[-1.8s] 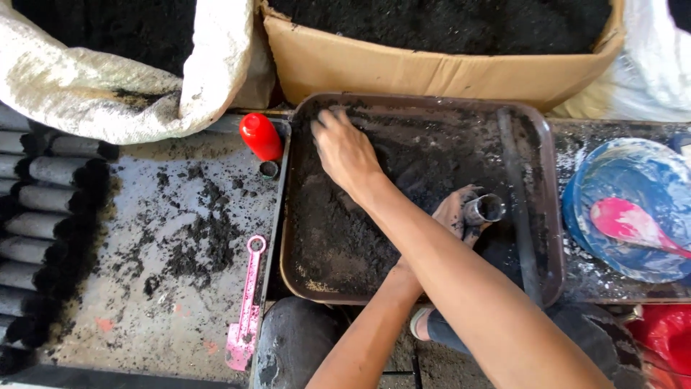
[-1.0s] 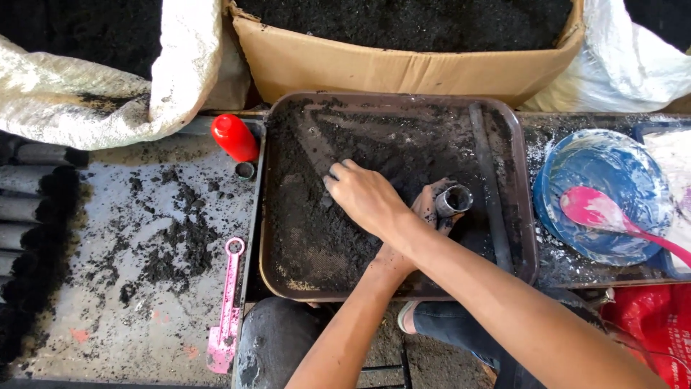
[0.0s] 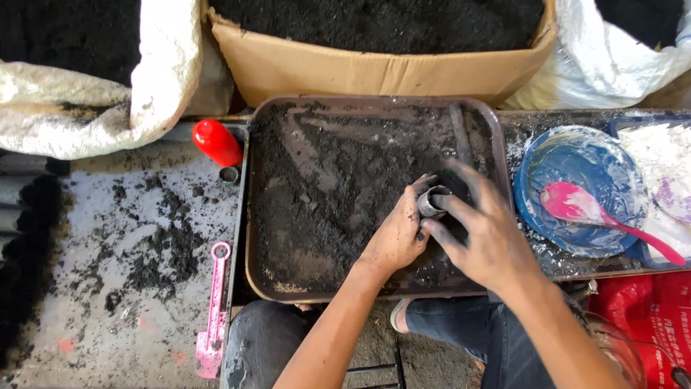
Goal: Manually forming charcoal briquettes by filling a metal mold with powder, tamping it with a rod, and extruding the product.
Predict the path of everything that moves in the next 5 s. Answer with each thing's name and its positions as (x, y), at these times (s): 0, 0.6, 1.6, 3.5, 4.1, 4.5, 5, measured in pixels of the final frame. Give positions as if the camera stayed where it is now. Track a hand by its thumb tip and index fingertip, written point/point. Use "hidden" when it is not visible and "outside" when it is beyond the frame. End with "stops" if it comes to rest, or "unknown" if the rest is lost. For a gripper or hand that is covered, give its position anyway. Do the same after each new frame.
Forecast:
long dark tamping rod: (463, 149) (463, 149) (463, 149) hidden (532, 189) (569, 166) outside
left hand: (440, 217)/(432, 182) (443, 217)/(428, 190) (437, 213)/(427, 182) (447, 217)/(445, 196) (441, 214)/(437, 191) (462, 225)/(442, 172) outside
right hand: (426, 227)/(436, 210) (326, 236)/(308, 211) (444, 209)/(444, 193) unknown

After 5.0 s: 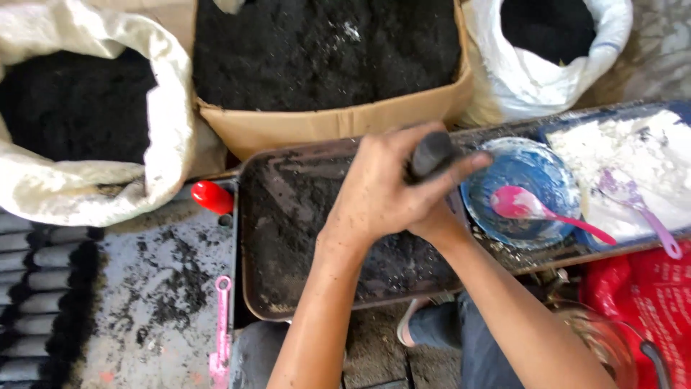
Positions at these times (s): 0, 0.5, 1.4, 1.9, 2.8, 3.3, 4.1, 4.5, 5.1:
long dark tamping rod: (430, 160) (432, 169) (402, 172) (420, 191) (414, 153) (421, 193) (438, 216) (418, 201) (414, 161)
left hand: (480, 163)/(440, 171) (458, 167)/(455, 158) (405, 228)/(391, 226) (405, 222)/(392, 219) (400, 221)/(392, 225) (405, 220)/(391, 226) (401, 220)/(392, 225) (400, 219)/(392, 213) (405, 221)/(395, 227)
right hand: (417, 180)/(425, 200) (411, 203)/(419, 221) (361, 172)/(392, 199) (381, 195)/(388, 203) (381, 181)/(394, 189) (380, 189)/(399, 207) (398, 206)/(406, 216) (377, 212)/(406, 217) (379, 179)/(410, 196)

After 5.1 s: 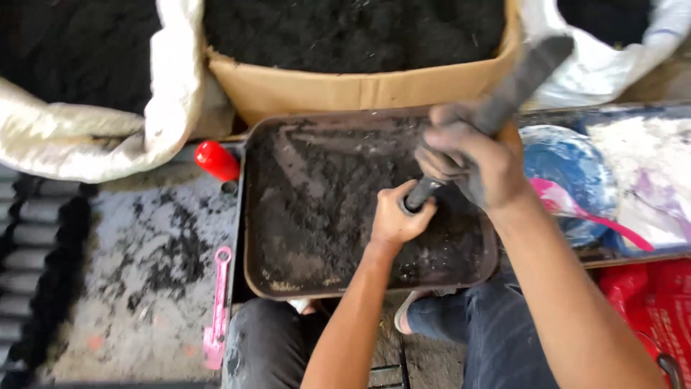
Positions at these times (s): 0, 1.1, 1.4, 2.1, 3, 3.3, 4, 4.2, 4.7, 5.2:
metal tube mold: (409, 205) (408, 205) (414, 201) (410, 205) (409, 199) (414, 202) (410, 204) (411, 205) (399, 225) (340, 201)
long dark tamping rod: (480, 124) (480, 171) (555, 131) (476, 185) (480, 161) (491, 158) (490, 167) (495, 165) (576, 186) (525, 165)
left hand: (431, 203)/(419, 208) (427, 211)/(415, 211) (430, 203)/(419, 208) (427, 205)/(417, 198) (433, 199)/(423, 204) (436, 197)/(426, 204) (432, 198)/(424, 207) (433, 201)/(423, 205) (421, 223)/(400, 210) (326, 208)/(333, 198)
right hand: (431, 144)/(464, 169) (420, 166)/(457, 196) (466, 143)/(494, 179) (425, 165)/(461, 190) (421, 170)/(452, 192) (431, 170)/(463, 192) (433, 161)/(462, 183) (440, 162)/(462, 182) (687, 176)/(675, 204) (511, 146)/(520, 164)

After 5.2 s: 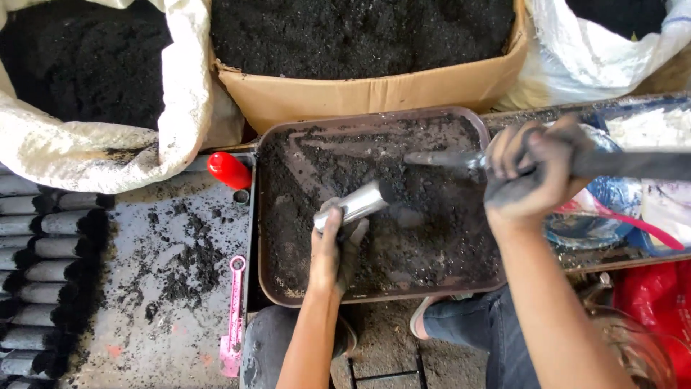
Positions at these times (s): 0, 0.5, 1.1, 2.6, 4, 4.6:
metal tube mold: (352, 206) (339, 212) (321, 236) (321, 213) stops
long dark tamping rod: (545, 163) (487, 247) (423, 264) (366, 279) (363, 285) (362, 285)
left hand: (338, 214)/(344, 203) (322, 216)/(353, 197) (316, 208)/(312, 194) (297, 188)/(320, 188) (305, 186)/(323, 198) (305, 186)/(323, 200)
right hand: (529, 143)/(539, 162) (495, 252)/(484, 220) (447, 276)/(419, 257) (390, 322)/(400, 305) (377, 321)/(389, 305) (375, 321)/(389, 302)

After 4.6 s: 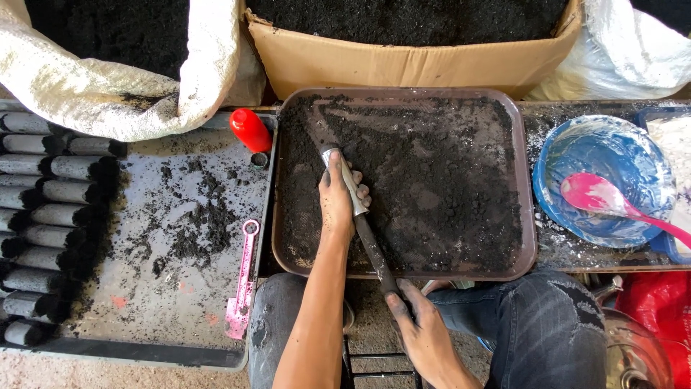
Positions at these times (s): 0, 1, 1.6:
metal tube mold: (347, 182) (347, 214) (347, 222)
long dark tamping rod: (379, 260) (382, 290) (381, 297)
left hand: (333, 152)/(349, 169) (331, 184)/(345, 198) (333, 193)/(346, 208)
right hand: (392, 297)/(403, 281) (394, 317)/(402, 298) (395, 324)/(402, 304)

